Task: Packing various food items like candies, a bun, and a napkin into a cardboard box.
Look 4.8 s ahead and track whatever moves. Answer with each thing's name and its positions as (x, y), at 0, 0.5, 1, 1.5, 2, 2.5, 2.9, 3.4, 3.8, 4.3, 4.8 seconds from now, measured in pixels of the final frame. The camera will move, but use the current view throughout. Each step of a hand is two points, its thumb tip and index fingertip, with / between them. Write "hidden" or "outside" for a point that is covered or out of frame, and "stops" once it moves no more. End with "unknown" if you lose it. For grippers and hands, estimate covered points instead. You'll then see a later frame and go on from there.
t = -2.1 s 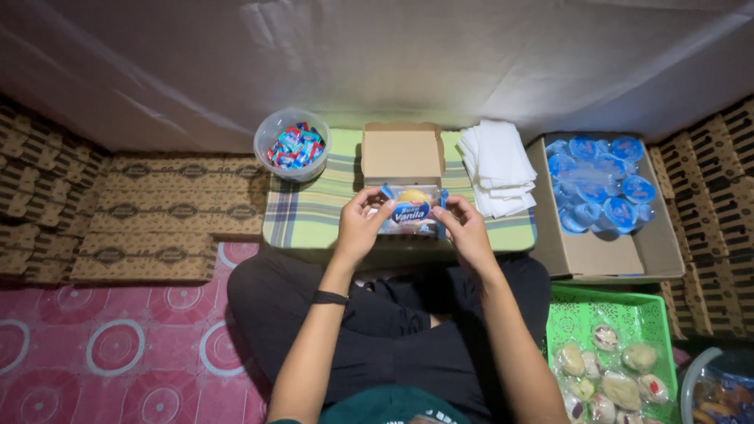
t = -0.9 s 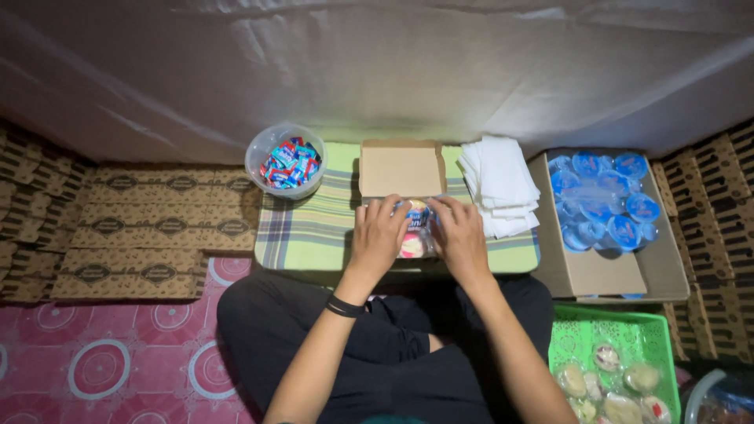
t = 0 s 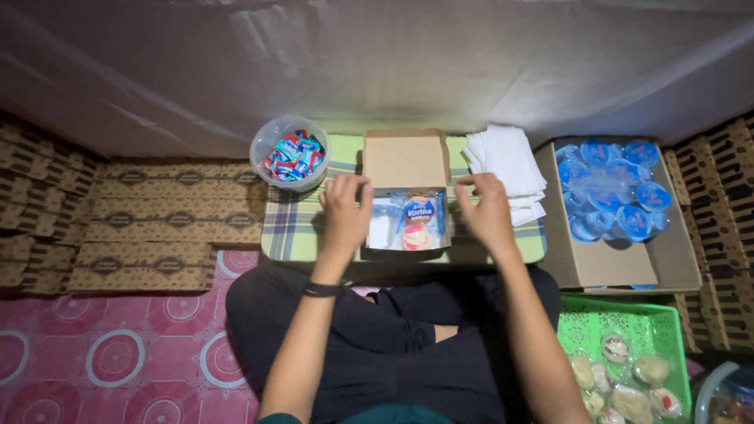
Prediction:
patterned cardboard snack box: (405, 193) (412, 194) (411, 214) (409, 224) (409, 227) (406, 225) (411, 222) (312, 228) (166, 245) (224, 277) (232, 268)
left hand: (370, 187)/(370, 184) (373, 170)/(365, 155) (370, 199)/(369, 181) (371, 250)/(371, 225) (373, 257)/(372, 233) (385, 263)/(367, 239) (385, 243)/(368, 227) (287, 248)/(270, 243) (150, 268)/(145, 291) (211, 291)/(210, 309) (216, 283)/(219, 294)
right hand: (458, 191)/(459, 186) (451, 169)/(462, 151) (463, 196)/(465, 173) (451, 252)/(451, 227) (447, 258)/(450, 234) (438, 261)/(448, 237) (439, 233)/(453, 220) (354, 253)/(374, 226) (396, 211)/(407, 196) (405, 220)/(411, 212) (402, 229)/(407, 224)

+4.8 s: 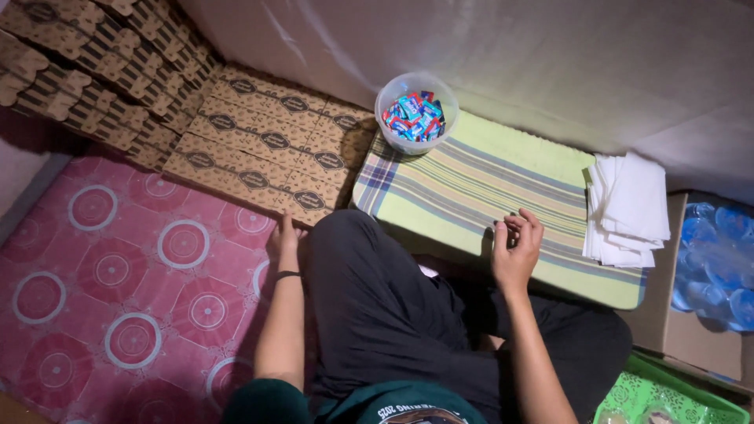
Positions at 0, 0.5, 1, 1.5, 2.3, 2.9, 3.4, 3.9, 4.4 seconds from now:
patterned cardboard snack box: hidden hidden outside outside outside outside outside outside (718, 201)
left hand: (287, 209)/(284, 219) (265, 213)/(258, 212) (492, 225)/(490, 208) (488, 226)/(486, 207) (487, 228)/(482, 207) (483, 229)/(479, 207) (484, 231)/(480, 209) (485, 230)/(479, 210) (514, 238)/(513, 211)
right hand: (499, 223)/(506, 219) (502, 229)/(506, 224) (525, 222)/(520, 233) (574, 242)/(564, 241) outside outside outside outside (697, 270)/(698, 289)

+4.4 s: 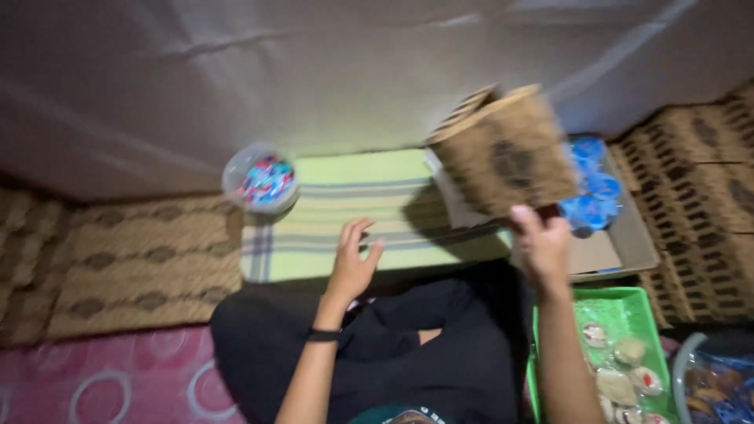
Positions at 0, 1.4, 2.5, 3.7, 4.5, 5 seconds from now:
patterned cardboard snack box: (507, 153) (381, 221) (377, 206) (377, 203) (368, 201) (368, 201)
white paper napkin: hidden hidden hidden (471, 164) (459, 170) (464, 183)
left hand: (381, 242)/(373, 221) (344, 206)/(329, 191) (344, 227)/(342, 211) (341, 231)/(340, 221) (338, 237)/(336, 226) (350, 242)/(346, 227)
right hand: (516, 209)/(529, 223) (418, 198)/(427, 186) (409, 216)/(421, 190) (442, 213)/(445, 206) (472, 181)/(474, 177) (502, 194)/(498, 192)

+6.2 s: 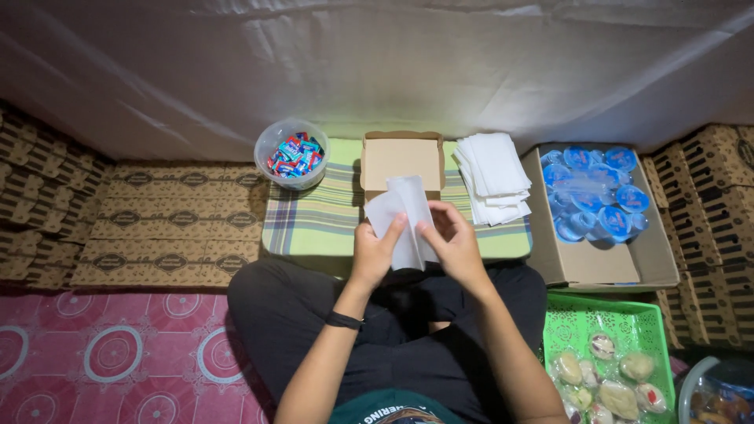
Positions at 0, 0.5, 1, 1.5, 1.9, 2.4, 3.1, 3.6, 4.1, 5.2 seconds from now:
left hand: (406, 219)/(402, 222) (407, 218)/(389, 211) (384, 220)/(382, 219) (387, 233)/(388, 233) (405, 253)/(397, 248) (409, 256)/(403, 229) (385, 227)/(391, 224) (390, 227)/(394, 230) (393, 231)/(395, 232) (412, 263)/(390, 249)
right hand: (416, 227)/(422, 205) (413, 225)/(423, 215) (424, 207)/(435, 194) (414, 191)/(405, 179) (404, 193)/(400, 187) (404, 194)/(398, 191) (408, 190)/(397, 183) (410, 193)/(402, 186) (409, 194)/(398, 186) (414, 227)/(403, 213)

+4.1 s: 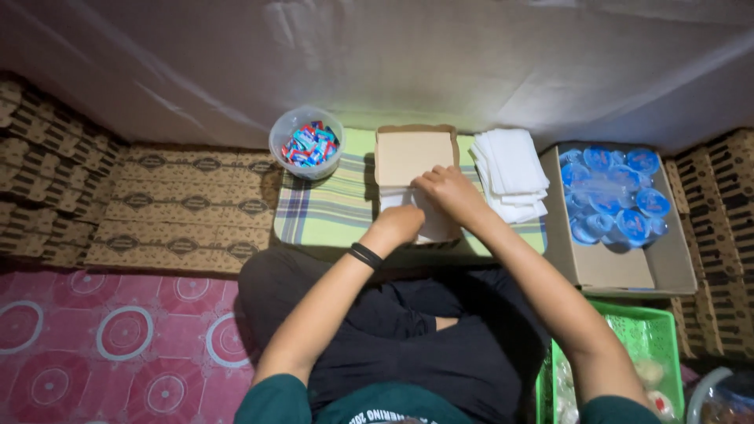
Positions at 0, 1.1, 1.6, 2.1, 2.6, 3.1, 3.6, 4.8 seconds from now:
white paper napkin: (419, 211) (411, 213) (417, 218) (412, 219) (413, 221) (404, 214) (408, 218) (415, 206)
left hand: (408, 228)/(411, 228) (428, 260)/(405, 246) (413, 225)/(405, 218) (392, 190)/(390, 197) (394, 189)/(392, 193) (422, 232)/(407, 230) (399, 233)/(391, 220) (379, 195)/(375, 188)
right hand: (427, 191)/(417, 182) (430, 224)/(419, 210) (438, 202)/(434, 199) (432, 194)/(428, 197) (439, 192)/(438, 194) (415, 220)/(409, 209) (418, 213)/(409, 203) (463, 204)/(462, 197)

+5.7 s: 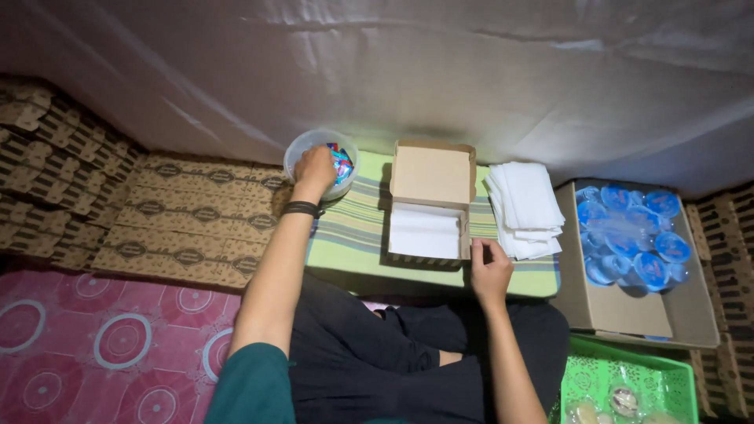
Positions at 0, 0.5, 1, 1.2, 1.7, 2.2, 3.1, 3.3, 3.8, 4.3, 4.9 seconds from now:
water cup with blue lid: hidden hidden hidden hidden (674, 275) (663, 273) (510, 252) (445, 239) (436, 232) (431, 237) (407, 233)
left hand: (331, 165)/(329, 160) (322, 152)/(327, 154) (315, 158)/(316, 152) (322, 166)/(316, 152) (382, 220)/(387, 218) (387, 224)/(391, 223) (394, 238)/(402, 226) (447, 268)/(438, 223) (446, 260)/(426, 212) (401, 234)/(414, 211) (393, 246)/(390, 227)
right hand: (476, 240)/(474, 242) (475, 241)/(474, 243) (474, 241)/(472, 243) (473, 242)/(471, 242) (586, 251)/(583, 249) (607, 274)/(638, 263) (528, 257)/(510, 246) (441, 262)/(459, 225) (426, 251)/(456, 220) (426, 249)/(466, 204) (397, 240)/(423, 221)

